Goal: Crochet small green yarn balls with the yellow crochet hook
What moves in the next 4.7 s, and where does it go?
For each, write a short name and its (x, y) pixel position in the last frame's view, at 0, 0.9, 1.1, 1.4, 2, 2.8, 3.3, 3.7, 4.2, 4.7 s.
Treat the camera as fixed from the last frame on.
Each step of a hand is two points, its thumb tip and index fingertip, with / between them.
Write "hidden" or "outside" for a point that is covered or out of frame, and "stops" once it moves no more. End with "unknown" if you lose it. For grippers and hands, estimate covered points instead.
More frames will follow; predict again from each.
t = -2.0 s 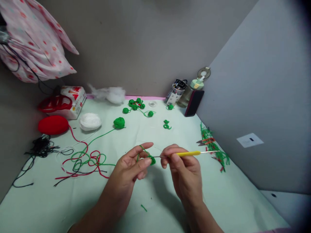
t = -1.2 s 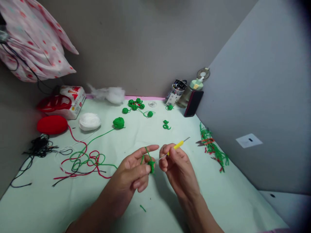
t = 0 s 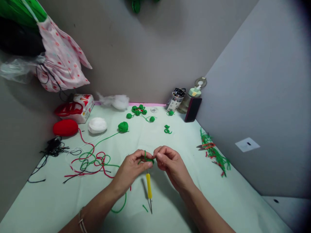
yellow crochet hook: (149, 186) (143, 186) (144, 187) (140, 197) (143, 192) (140, 183) stops
small green crochet piece: (151, 160) (147, 162) (148, 163) (142, 170) (143, 166) (144, 162) stops
left hand: (154, 162)/(152, 159) (151, 159)/(151, 161) (151, 161)/(152, 163) (148, 170)/(145, 172) (145, 168)/(145, 171) (145, 159)/(142, 163) (146, 162)/(146, 162) (146, 159)/(142, 159) stops
right hand: (156, 153)/(160, 160) (156, 145)/(158, 155) (156, 146)/(158, 155) (144, 162)/(149, 171) (148, 153)/(154, 162) (152, 159)/(151, 165) (149, 160)/(149, 164) (148, 164)/(145, 166) (150, 159)/(147, 162) (148, 162)/(147, 165)

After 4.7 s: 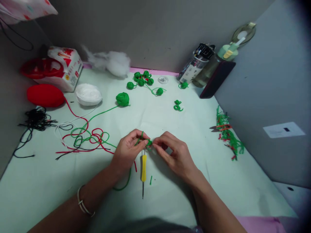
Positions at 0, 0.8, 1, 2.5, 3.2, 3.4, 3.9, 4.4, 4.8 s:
small green crochet piece: (149, 143) (151, 145) (151, 146) (148, 142) (149, 143) (140, 139) stops
orange thread snips: (220, 128) (220, 128) (220, 128) (220, 128) (220, 128) (220, 128) (220, 128) (215, 127) (224, 117)
left hand: (150, 141)/(147, 140) (153, 143)/(150, 142) (154, 143)/(149, 140) (151, 141)/(145, 138) (152, 141)/(146, 139) (151, 142)/(142, 139) (152, 140)/(142, 139) (149, 138)/(140, 138) (147, 135)/(140, 136)
right hand: (154, 144)/(152, 148) (154, 140)/(150, 142) (153, 140)/(152, 144) (153, 144)/(153, 148) (152, 145)/(152, 150) (157, 143)/(156, 148) (160, 144)/(158, 148) (223, 129)/(211, 127) (222, 121)/(218, 126)

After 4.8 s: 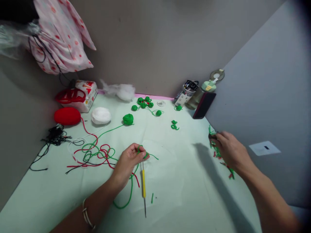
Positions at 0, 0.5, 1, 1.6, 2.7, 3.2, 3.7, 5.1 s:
yellow crochet hook: (144, 183) (144, 182) (144, 181) (144, 182) (207, 183) (239, 221) (198, 197) (210, 195)
small green crochet piece: (145, 155) (144, 154) (145, 154) (145, 154) (171, 176) outside (170, 189) (164, 193)
orange thread snips: (213, 137) (157, 153) (153, 156) (173, 143) (185, 150) stops
left hand: (150, 150)/(143, 152) (148, 149)/(143, 150) (148, 151)/(144, 150) (148, 151)/(143, 150) (180, 183)/(171, 172) outside/(196, 215) (184, 199)/(167, 183) (170, 189)/(163, 185)
right hand: (212, 140)/(210, 144) (157, 154)/(154, 159) (152, 160)/(151, 160) (169, 146)/(169, 139) (194, 179)/(181, 171) (215, 215)/(199, 199) (174, 198)/(173, 180) (185, 188)/(179, 196)

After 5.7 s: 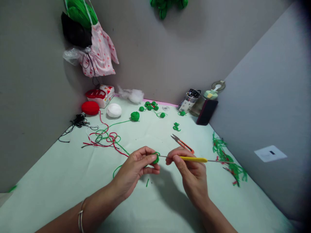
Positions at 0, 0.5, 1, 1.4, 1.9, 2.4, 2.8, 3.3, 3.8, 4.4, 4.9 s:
yellow crochet hook: (192, 159) (192, 159) (192, 159) (192, 160) (192, 160) (188, 173) (189, 158) (192, 154) (191, 158) (188, 174) (182, 165)
left hand: (160, 154)/(156, 156) (160, 154)/(156, 156) (161, 155)/(157, 157) (160, 155)/(157, 158) (159, 155)/(157, 158) (160, 155)/(156, 158) (163, 159)/(158, 159) (160, 154)/(159, 160) (161, 155)/(158, 160) (162, 158)/(157, 157) (157, 151)/(152, 149)
right hand: (173, 154)/(169, 163) (173, 153)/(168, 163) (173, 154)/(168, 163) (173, 155)/(168, 163) (173, 155)/(168, 164) (168, 163)/(162, 166) (170, 154)/(166, 159) (176, 150)/(172, 154) (173, 153)/(169, 159) (165, 161)/(159, 163) (161, 157)/(165, 158)

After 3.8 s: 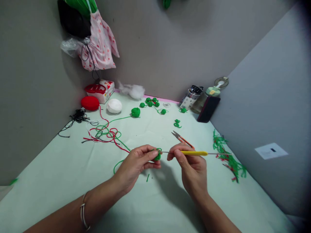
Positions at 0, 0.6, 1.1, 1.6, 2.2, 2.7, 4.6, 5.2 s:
yellow crochet hook: (193, 153) (190, 170) (183, 161) (225, 153) (214, 152) (210, 151) hidden (215, 176)
small green crochet piece: (157, 156) (158, 156) (160, 154) (198, 137) (188, 140) (185, 141) outside (169, 158)
left hand: (162, 151)/(159, 155) (163, 154)/(159, 153) (158, 147)/(154, 145) unknown
right hand: (174, 149)/(171, 155) (167, 157)/(161, 159) (163, 153)/(166, 153) (201, 136)/(203, 137) (191, 138)/(193, 139) (188, 142)/(190, 140) outside (172, 159)/(180, 162)

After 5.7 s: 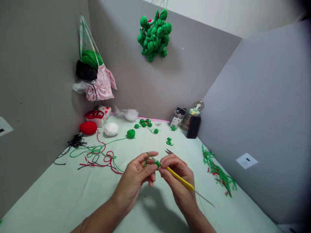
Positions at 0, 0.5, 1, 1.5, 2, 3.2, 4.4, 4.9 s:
yellow crochet hook: (181, 179) (179, 169) (176, 169) (175, 169) (175, 160) (184, 165) (187, 165) (189, 202)
small green crochet piece: (157, 164) (157, 162) (157, 165) (156, 163) (158, 165) (162, 173) (160, 172) (159, 170)
left hand: (162, 161)/(159, 152) (158, 161)/(158, 152) (160, 163)/(158, 151) (156, 162)/(157, 152) (159, 164)/(156, 150) (165, 170)/(162, 158) (161, 168)/(158, 153) (162, 169)/(155, 151)
right hand: (160, 166)/(162, 168) (161, 162)/(162, 162) (159, 163)/(161, 162) (157, 163)/(160, 162) (168, 158)/(164, 159) (171, 162)/(165, 164) (176, 163)/(169, 168) (167, 178)/(158, 176)

